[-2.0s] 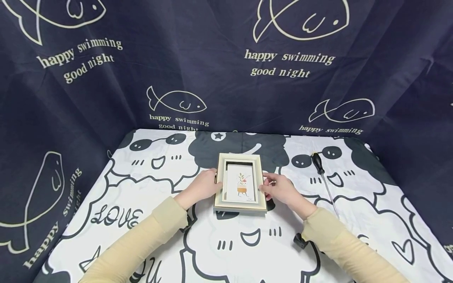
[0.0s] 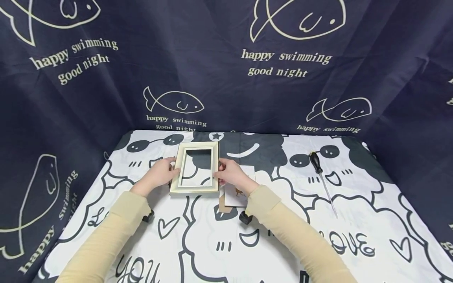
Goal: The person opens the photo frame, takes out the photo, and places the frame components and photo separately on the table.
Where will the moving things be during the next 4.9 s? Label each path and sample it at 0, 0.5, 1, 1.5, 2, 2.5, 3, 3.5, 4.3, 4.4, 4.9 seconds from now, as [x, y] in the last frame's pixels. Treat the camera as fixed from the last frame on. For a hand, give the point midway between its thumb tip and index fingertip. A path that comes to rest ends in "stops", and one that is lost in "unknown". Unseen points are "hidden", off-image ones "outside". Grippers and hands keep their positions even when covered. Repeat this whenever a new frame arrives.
left hand: [182, 164] [178, 162] [176, 161] [177, 163] [176, 163] [190, 163] [211, 173] [227, 180] [230, 186] stops
right hand: [219, 167] [215, 166] [213, 167] [213, 167] [216, 168] [233, 165] [256, 169] [266, 181] [262, 188] stops

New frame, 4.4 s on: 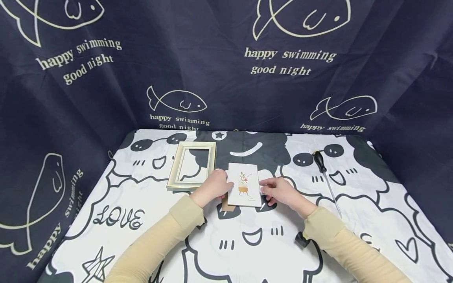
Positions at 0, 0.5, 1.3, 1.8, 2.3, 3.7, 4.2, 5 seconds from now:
white photo with orange plant illustration: [243, 184] [244, 185] [245, 183] [247, 181] [250, 179] [251, 184] [257, 186] [270, 189]
right hand: [265, 187] [265, 188] [265, 189] [266, 188] [267, 188] [267, 188] [274, 188] [287, 190]

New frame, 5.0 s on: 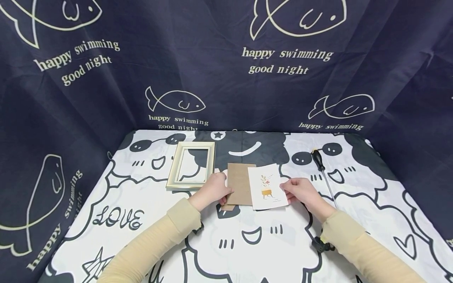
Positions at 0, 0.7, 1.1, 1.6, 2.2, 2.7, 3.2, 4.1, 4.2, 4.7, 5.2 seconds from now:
white photo with orange plant illustration: [267, 187] [276, 185] [276, 181] [262, 170] [248, 161] [245, 162] [242, 165] [242, 169] stops
left hand: [234, 186] [233, 186] [233, 185] [242, 169] [238, 163] [235, 162] [233, 164] [234, 169] [234, 169] [233, 171] [232, 166]
right hand: [286, 189] [295, 186] [296, 182] [283, 173] [268, 163] [263, 164] [259, 170] [260, 175] [260, 175] [260, 175] [265, 175]

